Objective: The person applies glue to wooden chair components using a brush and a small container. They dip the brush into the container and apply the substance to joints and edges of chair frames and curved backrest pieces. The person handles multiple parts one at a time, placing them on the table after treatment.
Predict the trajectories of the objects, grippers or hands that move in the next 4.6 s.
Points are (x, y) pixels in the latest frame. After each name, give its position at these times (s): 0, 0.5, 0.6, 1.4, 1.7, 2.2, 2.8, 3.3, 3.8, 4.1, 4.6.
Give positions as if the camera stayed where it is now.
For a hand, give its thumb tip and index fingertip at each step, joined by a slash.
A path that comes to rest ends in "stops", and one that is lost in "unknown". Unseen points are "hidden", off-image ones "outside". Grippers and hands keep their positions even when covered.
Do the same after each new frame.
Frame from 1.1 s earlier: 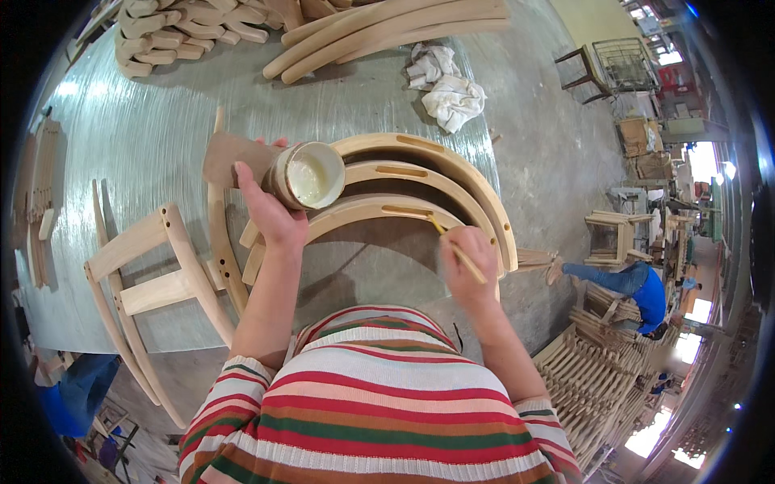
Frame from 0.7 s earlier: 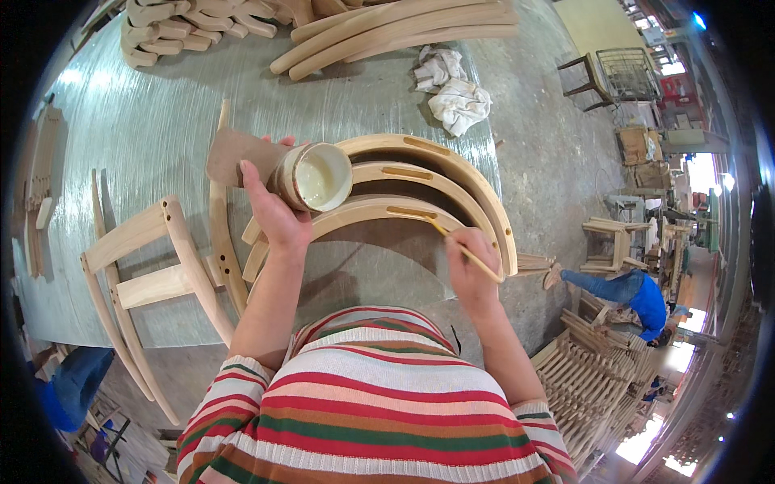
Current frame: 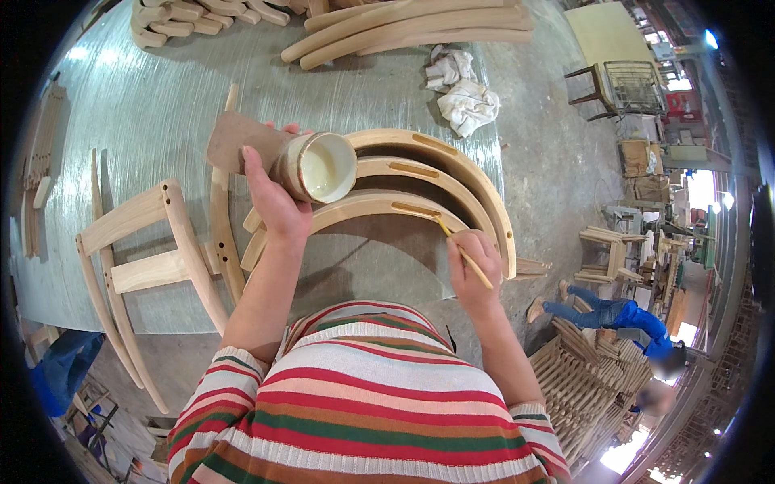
glue cup with brown handle: (306, 166) (306, 168) (310, 169) (297, 184) (302, 195) (366, 174) (481, 127) stops
thin wooden glue brush: (464, 252) (454, 250) (456, 246) (470, 255) (483, 242) (555, 271) (554, 217) (486, 161) stops
stacked pair of wooden chair side frames: (160, 254) (160, 254) (160, 254) (160, 254) (160, 254) (160, 254) (160, 254) (160, 254) (162, 270) (122, 277) (69, 290)
left hand: (244, 149)/(273, 127) (243, 151)/(274, 127) (246, 151)/(277, 127) (233, 163)/(264, 135) (234, 171)/(264, 141) (307, 136)/(325, 124) (454, 94)/(445, 85) (160, 227)/(150, 224) (274, 361)/(232, 365) (224, 365)/(182, 367) (137, 347)/(105, 347)
right hand: (452, 244)/(456, 242) (440, 237)/(444, 237) (446, 235)/(450, 236) (456, 240)/(462, 242) (466, 235)/(474, 236) (521, 246)/(519, 242) (539, 229)/(543, 222) (486, 203)/(478, 189) (512, 186)/(516, 167) (529, 188)/(541, 167) (525, 254)/(538, 236)

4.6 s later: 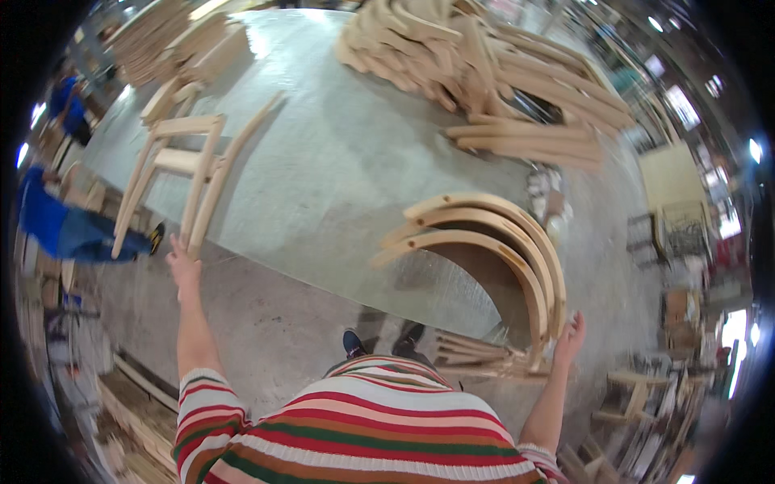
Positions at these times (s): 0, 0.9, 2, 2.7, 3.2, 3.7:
stacked pair of wooden chair side frames: (184, 163) (186, 157) (186, 157) (187, 155) (178, 143) (169, 138)
three nested curved wooden backrests: (503, 238) (502, 240) (327, 178) (322, 158) (305, 108) (264, 55)
left hand: (203, 258)/(175, 231) (465, 215)/(475, 206) (316, 253)/(313, 221) (198, 268)/(174, 244) (175, 273)/(156, 248) (145, 278)/(133, 253)
right hand: (570, 325)/(582, 314) (484, 280)/(487, 267) (334, 244)/(355, 204) (347, 232)/(359, 201) (334, 153)/(340, 128) (253, 76)/(274, 59)

